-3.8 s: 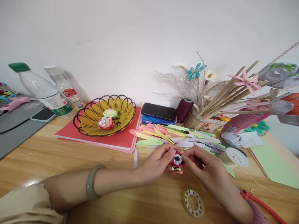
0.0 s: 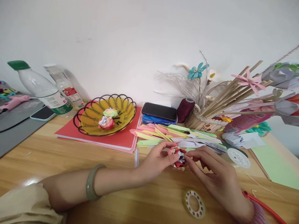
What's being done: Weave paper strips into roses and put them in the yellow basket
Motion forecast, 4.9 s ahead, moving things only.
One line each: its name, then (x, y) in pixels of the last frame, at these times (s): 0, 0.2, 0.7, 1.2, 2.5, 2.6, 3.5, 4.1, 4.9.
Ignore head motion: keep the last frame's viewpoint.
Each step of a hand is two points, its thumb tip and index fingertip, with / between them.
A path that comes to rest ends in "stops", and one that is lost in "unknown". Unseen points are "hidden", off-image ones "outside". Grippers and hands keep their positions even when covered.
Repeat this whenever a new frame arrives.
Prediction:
red, green and white paper rose with dark center: (178, 158) (178, 159) (174, 162) (174, 162) (174, 163) (173, 163) (174, 163) stops
left hand: (181, 154)/(178, 147) (182, 155)/(178, 149) (181, 156)/(180, 153) (182, 155)/(180, 152) (180, 161)/(179, 157) (179, 160)/(179, 156) (178, 158)/(181, 154) stops
right hand: (189, 158)/(187, 157) (188, 160)/(184, 158) (185, 163)/(180, 162) (184, 163)/(180, 161) (180, 158)/(180, 166) (181, 160)/(179, 164) (184, 161)/(182, 162) (183, 163)/(179, 158) (184, 159)/(180, 162)

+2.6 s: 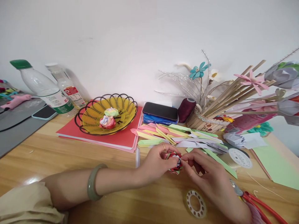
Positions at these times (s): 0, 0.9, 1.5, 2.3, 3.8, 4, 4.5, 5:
red, green and white paper rose with dark center: (175, 162) (176, 162) (175, 162) (176, 160) (179, 157) (182, 157) (186, 157) (185, 156)
left hand: (180, 159)/(180, 156) (180, 157)/(182, 154) (179, 157)/(180, 153) (181, 157)/(181, 152) (175, 147)/(179, 140) (176, 147)/(182, 142) (181, 152)/(184, 143) (180, 158)/(187, 144)
right hand: (183, 160)/(181, 164) (185, 161)/(183, 161) (185, 163)/(180, 157) (185, 158)/(181, 162) (187, 162)/(185, 159) (191, 160)/(187, 158) (195, 157)/(193, 154) (193, 162)/(191, 158)

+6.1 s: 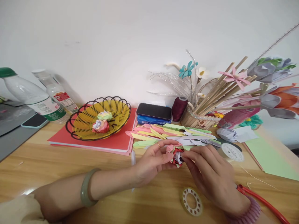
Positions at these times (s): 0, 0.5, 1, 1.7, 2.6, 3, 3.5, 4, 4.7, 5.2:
red, green and white paper rose with dark center: (176, 156) (175, 154) (175, 155) (169, 158) (169, 157) (171, 156) (170, 158) (173, 158) (173, 161) (173, 161)
left hand: (175, 154)/(178, 143) (174, 153)/(177, 142) (173, 152)/(176, 142) (176, 163)/(176, 151) (175, 165)/(176, 148) (177, 166)/(176, 148) (175, 164)/(175, 147) (177, 161)/(176, 148) (176, 163)/(179, 149) (177, 161)/(180, 149)
right hand: (186, 157)/(182, 155) (185, 155)/(182, 154) (184, 157)/(182, 156) (178, 160)/(175, 162) (178, 158)/(176, 159) (182, 166)/(175, 157) (181, 164)/(175, 156) (183, 155)/(178, 154) (182, 160)/(179, 163) (180, 160)/(178, 163)

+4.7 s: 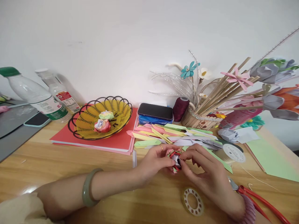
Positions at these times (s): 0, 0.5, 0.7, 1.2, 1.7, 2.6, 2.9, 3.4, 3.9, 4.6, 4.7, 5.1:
red, green and white paper rose with dark center: (174, 161) (174, 161) (176, 159) (175, 153) (187, 153) (161, 111) (160, 115) (169, 137) (149, 122) (130, 111) (140, 113) (181, 127)
pink-red paper rose with white center: (102, 126) (102, 126) (102, 126) (102, 126) (102, 126) (102, 126) (102, 126) (102, 126) (104, 125) (110, 118) (119, 118) (147, 124)
left hand: (178, 163)/(181, 149) (178, 161)/(181, 149) (173, 159)/(180, 148) (165, 162)/(178, 136) (179, 152)/(185, 139) (144, 103)/(159, 104) (141, 102)/(160, 106) (158, 114)/(178, 124) (104, 120)/(97, 112) (109, 126)/(108, 105) (118, 128)/(117, 103) (152, 134)/(150, 111)
right hand: (184, 160)/(181, 163) (182, 160)/(180, 163) (183, 156)/(180, 157) (177, 164)/(175, 137) (180, 163)/(182, 139) (179, 159)/(179, 137) (180, 155)/(183, 133) (166, 143)/(168, 120) (142, 128)/(146, 110) (124, 118)/(124, 100) (132, 123)/(136, 102) (173, 134)/(178, 113)

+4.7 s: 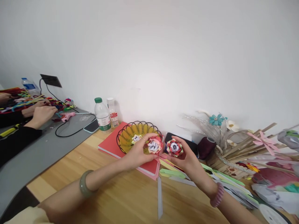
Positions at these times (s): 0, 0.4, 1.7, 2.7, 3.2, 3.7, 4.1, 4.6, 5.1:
red, green and white paper rose with dark center: (174, 147) (209, 171) (237, 190) (236, 191) (234, 189) (232, 191) (215, 201) (220, 204) (220, 204)
pink-red paper rose with white center: (155, 146) (178, 158) (219, 192) (227, 203) (218, 187) (209, 180) (196, 174) outside outside
left hand: (158, 155)/(158, 135) (185, 169)/(183, 149) (227, 210)/(222, 180) outside/(231, 188) (228, 188)/(217, 173) (215, 174)/(210, 170) (199, 169)/(194, 164) (233, 209)/(230, 204) outside
right hand: (168, 154)/(171, 137) (202, 175)/(206, 155) (256, 189)/(228, 178) (238, 207)/(233, 178) (243, 199)/(233, 177) (250, 194)/(231, 179) (214, 198)/(208, 186) outside/(248, 217) outside

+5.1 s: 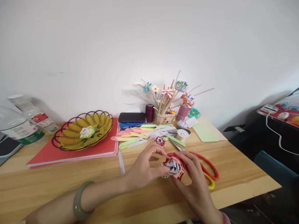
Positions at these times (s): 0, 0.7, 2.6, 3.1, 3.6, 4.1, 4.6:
red, green and white paper rose with dark center: (160, 142) (160, 142) (157, 150) (156, 153) (147, 149) (146, 143) (150, 143)
pink-red paper rose with white center: (174, 166) (169, 160) (268, 138) hidden hidden hidden hidden
left hand: (169, 169)/(166, 157) (165, 169)/(165, 154) (158, 154)/(161, 144) (156, 156)/(157, 145) (148, 153)/(145, 139) (144, 149)/(148, 135) (128, 145)/(133, 123)
right hand: (174, 170)/(175, 153) (165, 167)/(172, 147) (250, 147)/(235, 142) (209, 142)/(205, 137) (154, 134)/(156, 125) (156, 132)/(145, 135) (150, 140)/(147, 138)

